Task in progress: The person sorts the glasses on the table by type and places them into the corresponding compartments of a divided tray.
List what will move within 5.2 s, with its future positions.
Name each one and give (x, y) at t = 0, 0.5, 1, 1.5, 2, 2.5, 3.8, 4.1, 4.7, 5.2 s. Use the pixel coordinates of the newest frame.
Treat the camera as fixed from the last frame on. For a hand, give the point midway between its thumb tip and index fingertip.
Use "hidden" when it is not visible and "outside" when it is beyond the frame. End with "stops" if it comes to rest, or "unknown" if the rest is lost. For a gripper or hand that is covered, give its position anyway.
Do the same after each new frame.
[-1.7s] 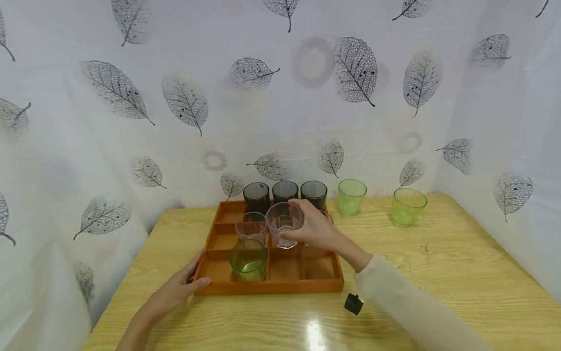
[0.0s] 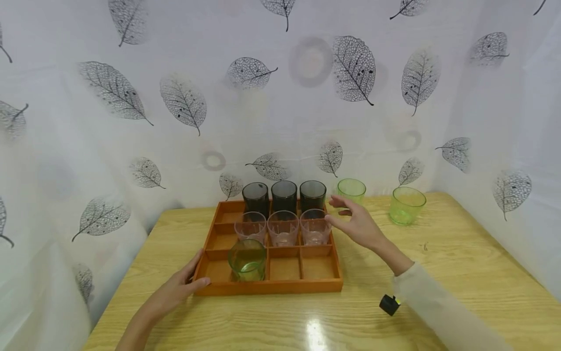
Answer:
green glass: (406, 206) (406, 206) (406, 206) (406, 206) (406, 206) (406, 206) (399, 221) (387, 231) (359, 238) (340, 239)
right hand: (328, 206) (365, 210) (398, 213) (428, 212) (421, 204) (409, 200) (404, 212) (391, 220) (362, 229) (342, 229)

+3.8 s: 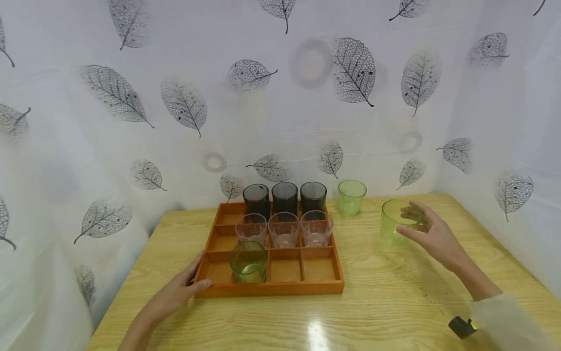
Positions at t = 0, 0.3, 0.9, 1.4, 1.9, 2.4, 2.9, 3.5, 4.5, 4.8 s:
green glass: (400, 222) (387, 232) (360, 240) (340, 240) (313, 246) (287, 251) (286, 258) stops
right hand: (405, 213) (391, 221) (363, 230) (342, 230) (314, 235) (287, 242) (288, 253) (319, 243) (374, 224) (376, 217)

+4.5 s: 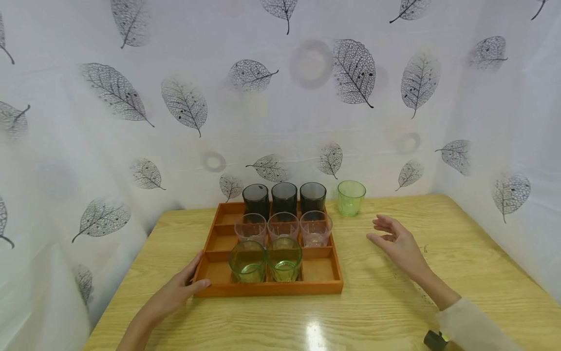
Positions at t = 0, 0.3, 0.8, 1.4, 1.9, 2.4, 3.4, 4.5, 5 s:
green glass: (351, 198) (351, 198) (351, 198) (351, 198) (350, 198) (349, 198) (357, 213) (355, 250) (334, 254)
right hand: (373, 225) (375, 218) (370, 206) (364, 193) (358, 189) (354, 189) (359, 203) (356, 242) (336, 245)

